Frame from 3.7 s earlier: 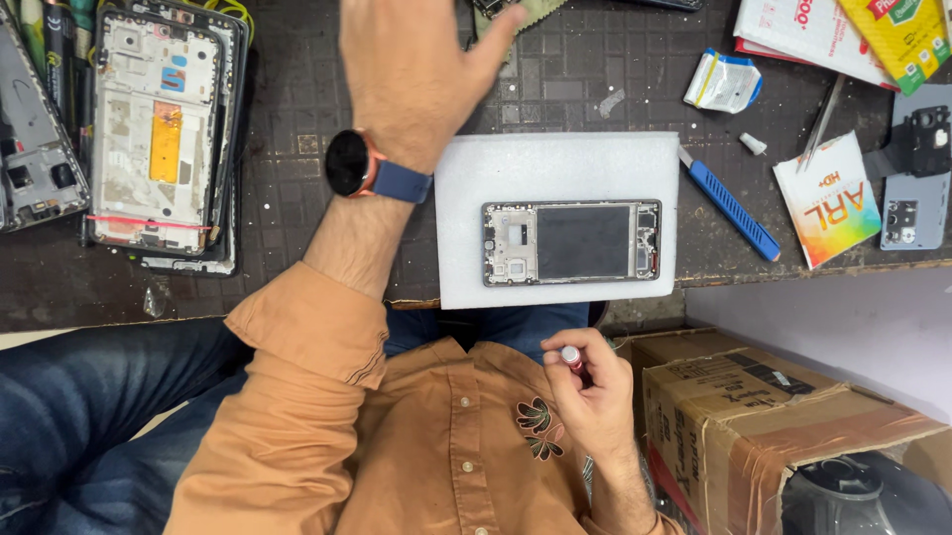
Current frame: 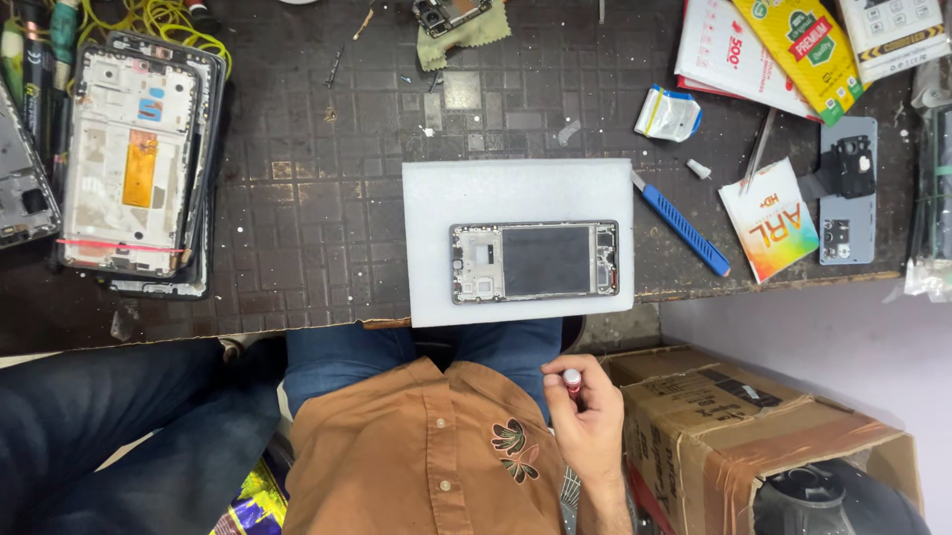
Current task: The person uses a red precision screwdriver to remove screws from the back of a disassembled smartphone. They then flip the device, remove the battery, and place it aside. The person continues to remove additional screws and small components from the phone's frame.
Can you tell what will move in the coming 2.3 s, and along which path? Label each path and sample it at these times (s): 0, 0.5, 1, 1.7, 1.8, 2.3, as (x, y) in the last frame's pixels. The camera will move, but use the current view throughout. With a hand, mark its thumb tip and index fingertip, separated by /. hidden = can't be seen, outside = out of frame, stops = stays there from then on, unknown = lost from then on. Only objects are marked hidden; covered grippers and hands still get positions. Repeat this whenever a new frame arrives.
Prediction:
red precision screwdriver: (573, 383) (567, 380) (554, 374) (738, 246) (744, 239) (697, 189)
blue utility knife: (683, 226) (683, 226) (683, 226) (716, 198) (720, 189) (708, 163)
small white cap: (699, 169) (699, 169) (699, 169) (699, 169) (725, 168) (724, 127)
right hand: (549, 376)/(548, 372) (542, 373)/(541, 368) (545, 375)/(533, 354) (727, 229)/(742, 227) (736, 224)/(752, 222) (688, 201)/(696, 188)

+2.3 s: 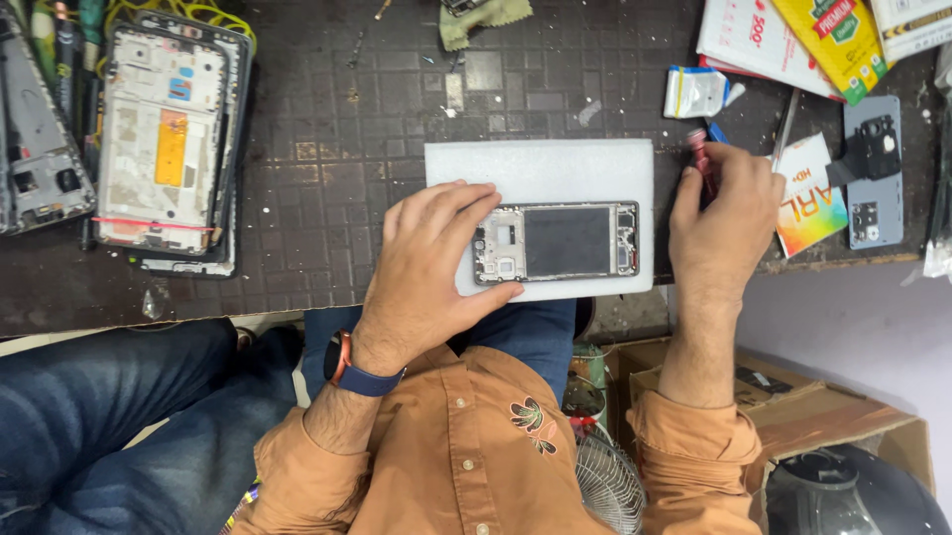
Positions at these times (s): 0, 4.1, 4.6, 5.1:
red precision screwdriver: (705, 163) (712, 139) stops
blue utility knife: (717, 135) (736, 152) stops
left hand: (516, 292)/(494, 195) (506, 288)/(480, 211) stops
right hand: (696, 176)/(704, 163) (263, 18)/(264, 13) (289, 12)/(285, 10) (285, 7)/(302, 29)

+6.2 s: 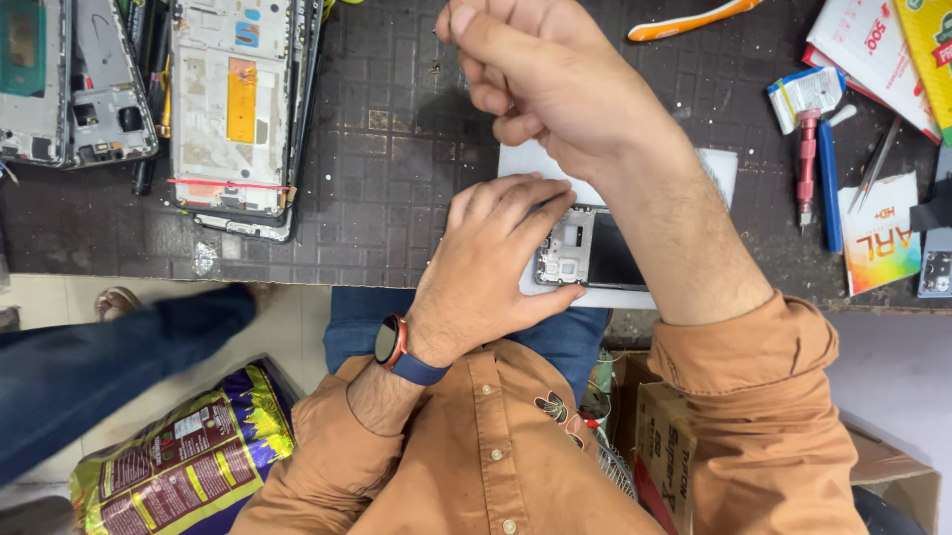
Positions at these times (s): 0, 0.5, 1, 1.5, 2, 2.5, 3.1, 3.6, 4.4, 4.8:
thin black flex cable with gold tip: hidden hidden (672, 125) (735, 251) (682, 275) (598, 302) (582, 297) (589, 298) stops
left hand: (575, 295)/(567, 196) (575, 294)/(568, 198) (575, 295)/(572, 197) (572, 297)/(572, 197) (571, 297)/(572, 200) (564, 303)/(572, 220) (572, 305)/(578, 227) (575, 304)/(585, 281) (575, 298)/(576, 283) (565, 299)/(575, 283)
right hand: (459, 27)/(452, 49) (477, 36)/(474, 58) (684, 136)/(664, 120) (733, 267)/(730, 267) (695, 295)/(704, 299) (602, 308)/(603, 298) (586, 301)/(590, 294) (586, 300)/(589, 294) (606, 309)/(619, 304) (617, 301)/(623, 298)

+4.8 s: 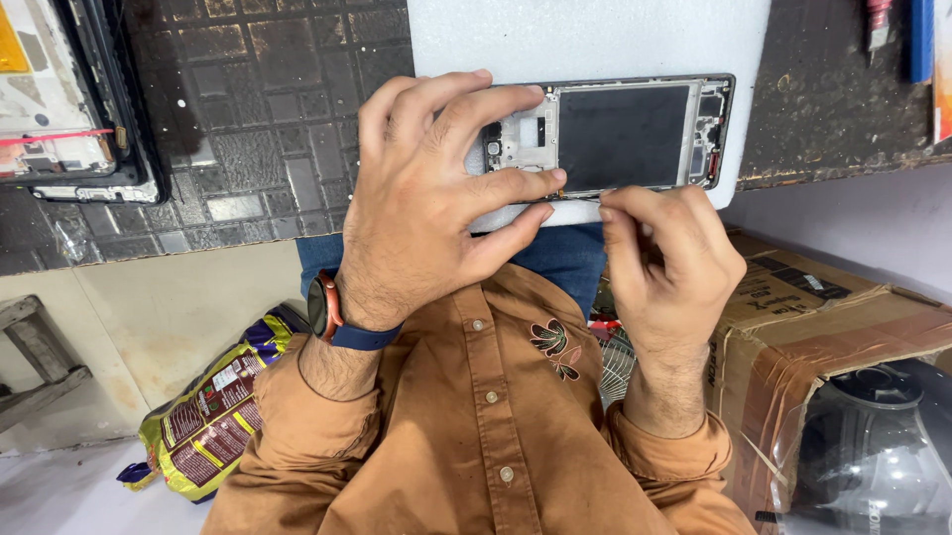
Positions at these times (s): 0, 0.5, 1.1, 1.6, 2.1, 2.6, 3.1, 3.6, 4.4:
left hand: (534, 211)/(543, 188) (540, 213)/(541, 187) (541, 215)/(540, 189) (541, 215)/(537, 185) (544, 216)/(534, 188) (547, 210)/(539, 188) (543, 210)/(532, 201) (430, 115)/(420, 104) (521, 223)/(489, 67)
right hand: (610, 202)/(617, 197) (603, 196)/(609, 195) (603, 199)/(613, 185) (591, 205)/(599, 190) (590, 206)/(599, 193) (591, 205)/(600, 192) (589, 207)/(605, 186) (593, 205)/(617, 174) (653, 192)/(664, 164)

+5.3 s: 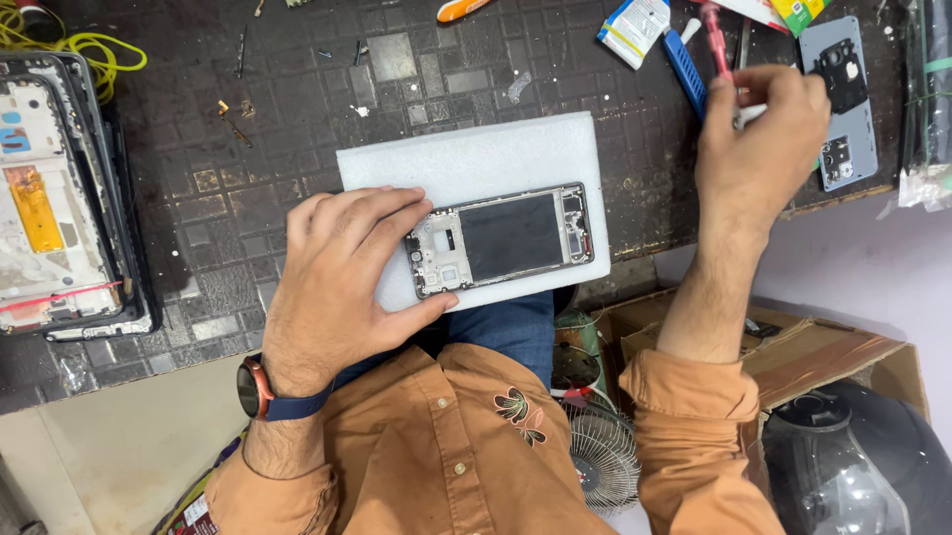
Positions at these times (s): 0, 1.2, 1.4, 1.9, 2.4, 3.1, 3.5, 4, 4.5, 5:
crumpled white and blue glue tube: (635, 28) (794, 51) (775, 84) (752, 96) (752, 99) (758, 101) (758, 105) (753, 107) stops
left hand: (451, 302)/(420, 206) (446, 304)/(415, 205) (455, 317)/(424, 222) (461, 332)/(426, 231) (464, 331)/(433, 229) (462, 326)/(431, 224) (460, 328)/(431, 225) (461, 327)/(430, 226) (459, 322)/(430, 223) (460, 318)/(429, 221)
right hand: (723, 90)/(744, 79) (803, 71)/(811, 54) (764, 89)/(775, 72) (736, 83)/(744, 63) (732, 81)/(740, 62) (729, 77)/(749, 56) (728, 84)/(747, 63) (725, 83)/(744, 66) (727, 76)/(741, 66) (711, 84)/(726, 77)

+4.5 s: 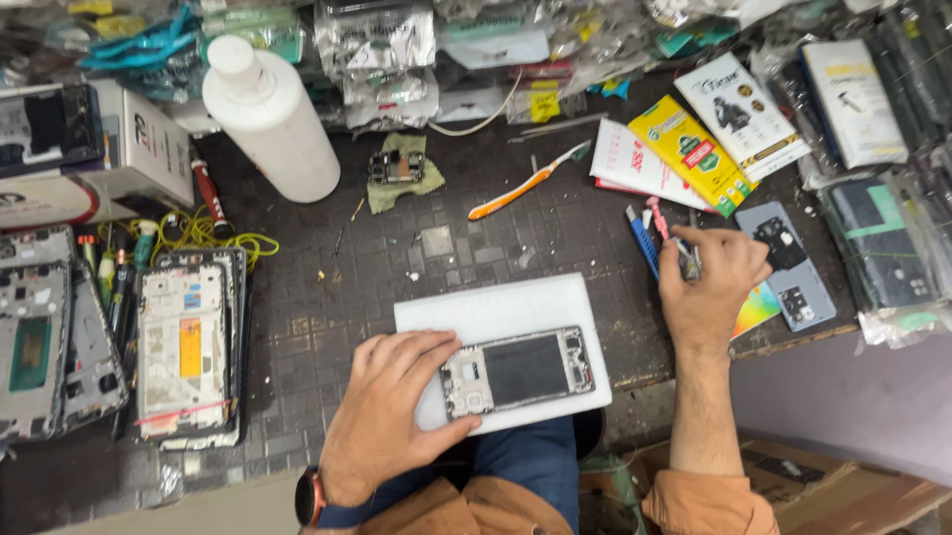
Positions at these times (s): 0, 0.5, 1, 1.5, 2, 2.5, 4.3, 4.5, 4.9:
crumpled white and blue glue tube: (686, 259) (684, 259) (664, 266) (668, 267) (661, 268) (664, 267) (646, 258) (646, 258) (649, 247)
left hand: (473, 421)/(452, 339) (473, 418)/(452, 339) (471, 417)/(451, 336) (470, 416)/(449, 336) (467, 419)/(446, 343) (472, 421)/(452, 343) (469, 403)/(451, 330) stops
right hand: (670, 241)/(676, 235) (660, 247)/(668, 242) (642, 254)/(651, 249) (651, 255)/(654, 253) (656, 249)/(661, 251) (660, 250)/(665, 251) unknown

